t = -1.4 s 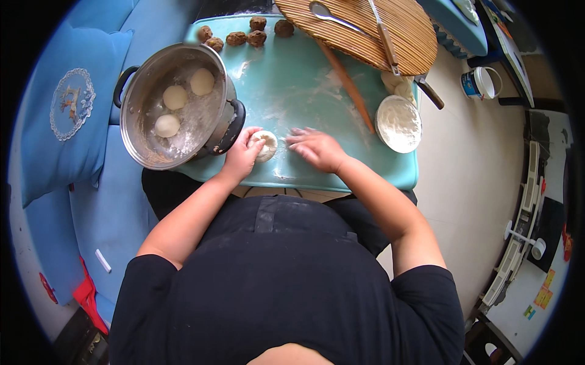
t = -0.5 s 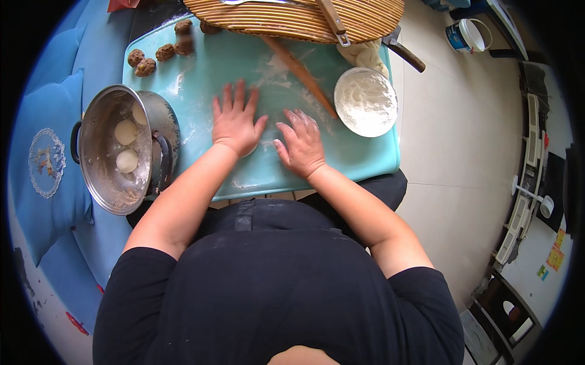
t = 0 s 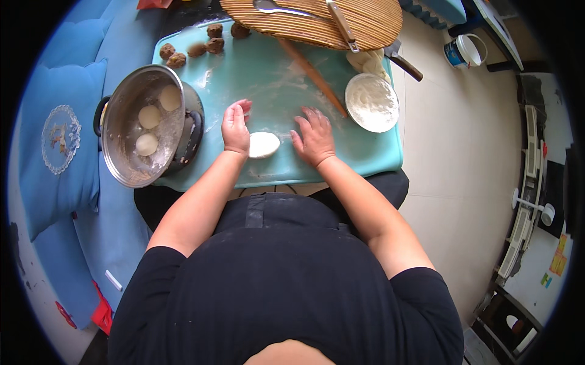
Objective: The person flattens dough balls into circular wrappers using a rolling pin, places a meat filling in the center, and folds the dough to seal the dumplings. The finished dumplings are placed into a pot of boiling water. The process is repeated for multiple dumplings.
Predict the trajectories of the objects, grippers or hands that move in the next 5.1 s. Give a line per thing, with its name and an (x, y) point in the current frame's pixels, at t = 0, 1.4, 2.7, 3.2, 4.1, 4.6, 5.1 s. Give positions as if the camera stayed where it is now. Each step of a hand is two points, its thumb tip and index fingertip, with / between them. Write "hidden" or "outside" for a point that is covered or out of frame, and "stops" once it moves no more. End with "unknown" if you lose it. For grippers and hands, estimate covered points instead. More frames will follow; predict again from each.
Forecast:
white dough piece / wrapper: (263, 144) (276, 121) (269, 150) (269, 150) (269, 150) (275, 142) (273, 153)
wooden rolling pin: (314, 76) (306, 68) (273, 141) (277, 129) (275, 133) (284, 113) (284, 147)
left hand: (234, 104)/(242, 99) (269, 125)/(262, 111) (248, 141)/(246, 121) (252, 127)/(246, 106) (250, 118)/(244, 98) (266, 129)/(242, 108) (255, 135)/(249, 112)
right hand: (293, 134)/(298, 119) (315, 103)/(320, 81) (305, 147)/(307, 126) (305, 141)/(310, 122) (299, 135)/(303, 114) (307, 131)/(314, 124) (304, 152)/(311, 141)

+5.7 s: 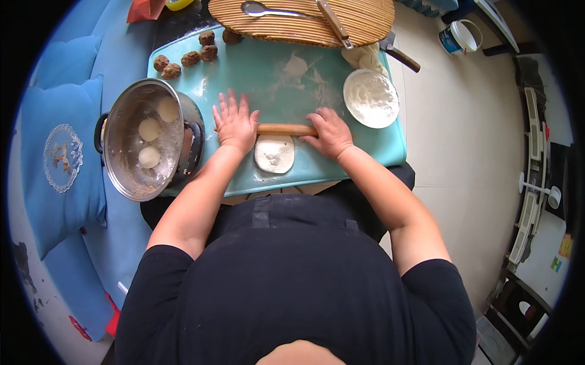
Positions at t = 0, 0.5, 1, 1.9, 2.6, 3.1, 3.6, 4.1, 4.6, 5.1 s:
wooden rolling pin: (284, 130) (290, 119) (284, 154) (284, 148) (287, 125) (285, 146) (284, 145) (283, 135) (283, 117) (288, 129)
left hand: (256, 117)/(243, 99) (268, 148)/(263, 117) (259, 153)/(257, 132) (253, 139)/(246, 116) (262, 119)/(246, 98) (256, 144)/(249, 119) (253, 141)/(250, 122) (249, 133)/(244, 111) (263, 143)/(254, 120) (266, 133)/(266, 109)
right hand: (303, 137)/(309, 120) (316, 139)/(321, 130) (303, 156)/(303, 134) (301, 151)/(308, 139) (303, 134)/(310, 121) (305, 150)/(309, 140) (297, 149)/(300, 126) (297, 144)/(302, 128) (304, 139)/(314, 132) (305, 137)/(310, 124)

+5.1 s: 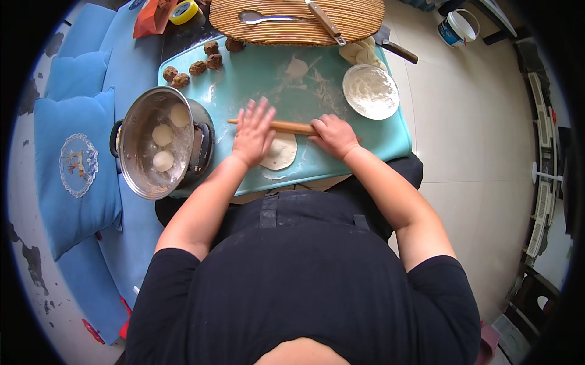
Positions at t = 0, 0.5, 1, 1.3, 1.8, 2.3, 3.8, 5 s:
white dough piece / wrapper: (279, 150) (279, 150) (279, 150) (266, 142) (266, 140) (270, 143) (109, 160) (123, 258)
wooden rolling pin: (294, 128) (289, 147) (288, 164) (298, 169) (315, 126) (297, 103) hidden (175, 206)
brown meat filling ball: (214, 61) (214, 61) (214, 61) (214, 61) (214, 61) (214, 61) (225, 61) (191, 177)
left hand: (273, 133)/(271, 110) (254, 149)/(245, 127) (264, 162)/(256, 139) (280, 158)/(279, 133) (284, 155)/(282, 128) (269, 137)/(259, 134) (163, 144)/(178, 123) (161, 170)/(194, 142)
right hand: (311, 134)/(315, 122) (310, 152)/(314, 143) (310, 165)/(308, 147) (320, 161)/(317, 158) (348, 150)/(351, 137) (323, 129)/(324, 113) (224, 68)/(230, 51) (208, 181)/(190, 157)

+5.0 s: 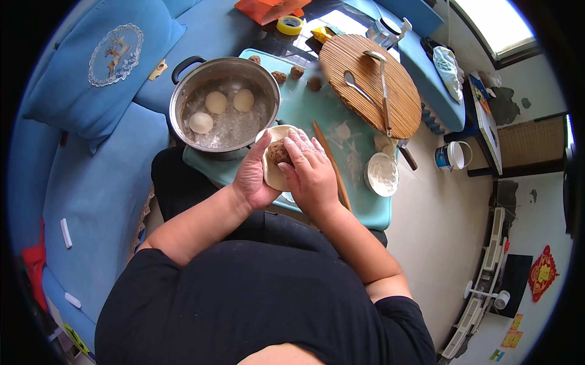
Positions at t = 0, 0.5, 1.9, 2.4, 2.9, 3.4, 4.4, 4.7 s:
white dough piece / wrapper: (277, 159) (274, 155) (284, 166) (293, 181) (292, 186) (294, 180) (294, 185) (292, 189)
brown meat filling ball: (280, 152) (277, 153) (285, 164) (295, 181) (294, 185) (295, 179) (296, 183) (294, 187)
left hand: (264, 128)/(296, 131) (246, 119)/(293, 126) (258, 131)/(295, 138) (296, 168)/(305, 162) (296, 169)/(301, 164) (295, 165)/(298, 157) (296, 170)/(304, 161) (294, 165)/(307, 164)
right hand: (283, 165)/(288, 139) (274, 181)/(280, 140) (304, 161)/(303, 136) (311, 163)/(312, 159) (306, 170)/(306, 162) (309, 170)/(312, 165) (312, 174)/(312, 168) (310, 178)/(310, 171)

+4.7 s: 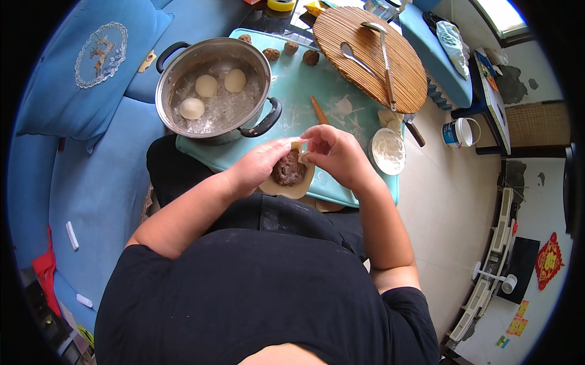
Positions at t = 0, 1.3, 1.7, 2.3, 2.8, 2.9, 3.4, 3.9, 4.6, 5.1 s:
white dough piece / wrapper: (288, 171) (288, 172) (288, 163) (288, 167) (287, 161) (287, 162) (291, 162) (291, 169) (292, 167) (291, 156)
brown meat filling ball: (289, 169) (289, 169) (290, 161) (289, 167) (287, 161) (286, 162) (291, 163) (290, 171) (291, 170) (290, 156)
left hand: (289, 145)/(304, 143) (296, 153)/(307, 147) (292, 146)/(302, 139) (294, 150)/(295, 142) (293, 150)/(299, 139) (294, 152)/(302, 141) (295, 151)/(300, 141) (299, 152)/(304, 148) (298, 159)/(303, 141) (294, 145)/(299, 137)

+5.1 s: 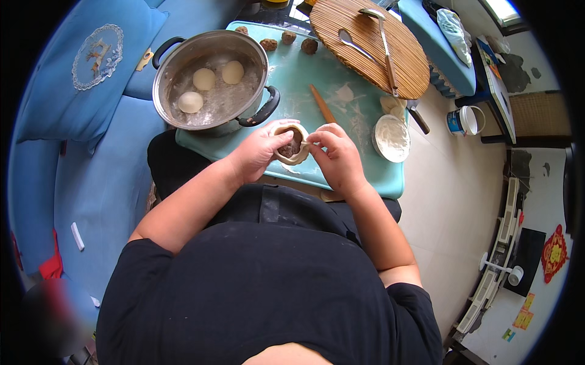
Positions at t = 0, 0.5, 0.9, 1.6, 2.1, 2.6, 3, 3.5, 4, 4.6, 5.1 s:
white dough piece / wrapper: (291, 144) (294, 154) (291, 161) (295, 155) (293, 167) (296, 157) (293, 163) (295, 150) (292, 156) (296, 150) (290, 167)
brown meat filling ball: (290, 144) (293, 155) (290, 161) (294, 152) (293, 165) (296, 151) (294, 159) hidden hidden hidden hidden
left hand: (293, 133)/(299, 125) (300, 145)/(308, 134) (298, 149)/(309, 140) (296, 140)/(306, 132) (299, 154)/(312, 143) (290, 127)/(310, 138) (292, 129)/(309, 143) (286, 120)/(308, 134) (289, 128)/(304, 145) (287, 121)/(306, 132) (296, 131)/(308, 154)
right hand: (311, 146)/(312, 139) (310, 154)/(310, 142) (307, 157)/(306, 151) (313, 154)/(311, 143) (309, 161)/(308, 153) (312, 156)/(310, 146) (308, 159)/(308, 152) (310, 156)/(311, 145) (310, 162)/(308, 157) (312, 154)/(313, 149) (305, 166)/(305, 160)

